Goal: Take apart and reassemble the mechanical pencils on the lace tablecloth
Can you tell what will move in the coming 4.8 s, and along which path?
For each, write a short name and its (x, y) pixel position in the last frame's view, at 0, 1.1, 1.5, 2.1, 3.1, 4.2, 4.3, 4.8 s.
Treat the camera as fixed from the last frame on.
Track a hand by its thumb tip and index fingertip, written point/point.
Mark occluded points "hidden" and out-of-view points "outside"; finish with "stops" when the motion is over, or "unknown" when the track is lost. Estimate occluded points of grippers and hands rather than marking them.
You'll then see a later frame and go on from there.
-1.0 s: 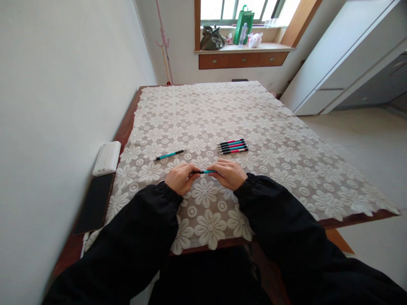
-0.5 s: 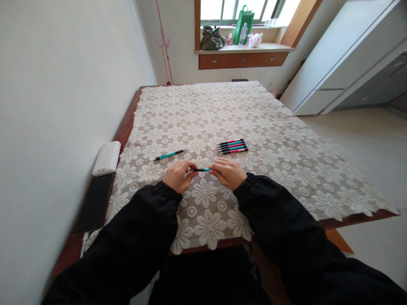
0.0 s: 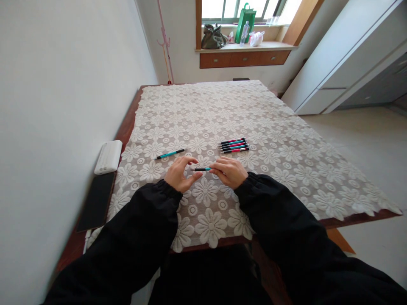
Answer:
teal and black mechanical pencil: (207, 169) (208, 170) (206, 160) (210, 163) (240, 152) (241, 147) (243, 149) (242, 153)
left hand: (200, 171)/(198, 167) (198, 169)/(197, 174) (191, 162)/(192, 168) (194, 165)/(194, 168) (195, 169)/(195, 170) (193, 168)/(192, 170) (193, 166)/(191, 167) (178, 157)/(178, 152)
right hand: (209, 170)/(209, 171) (208, 171)/(210, 171) (218, 156)/(214, 154) (227, 155)/(217, 160) (247, 153)/(246, 151) (249, 153)/(243, 147) (252, 153)/(244, 146) (237, 152)/(234, 148)

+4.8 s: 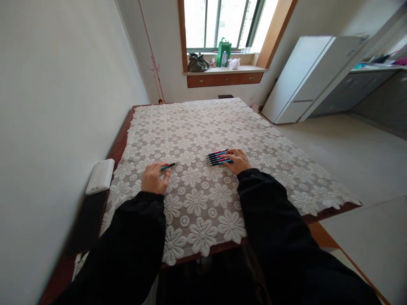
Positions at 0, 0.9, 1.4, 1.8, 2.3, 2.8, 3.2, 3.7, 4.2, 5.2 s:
teal and black mechanical pencil: (163, 169) (162, 170) (177, 172) (193, 176) (200, 166) (196, 172) (196, 177) stops
left hand: (169, 171)/(170, 166) (161, 172)/(163, 168) (177, 173)/(180, 170) (191, 178)/(190, 173) (194, 181)/(191, 174) (186, 174)/(187, 171) (191, 179)/(191, 176) (188, 177)/(185, 185) (190, 178)/(189, 181) (194, 182)/(192, 177)
right hand: (224, 163)/(221, 159) (238, 153)/(233, 147) (234, 153)/(227, 152) (193, 179)/(194, 177) (198, 171)/(199, 167) (199, 170)/(198, 172) (198, 177)/(201, 180) (196, 180)/(201, 181) (195, 179)/(197, 179) (196, 180)/(194, 178)

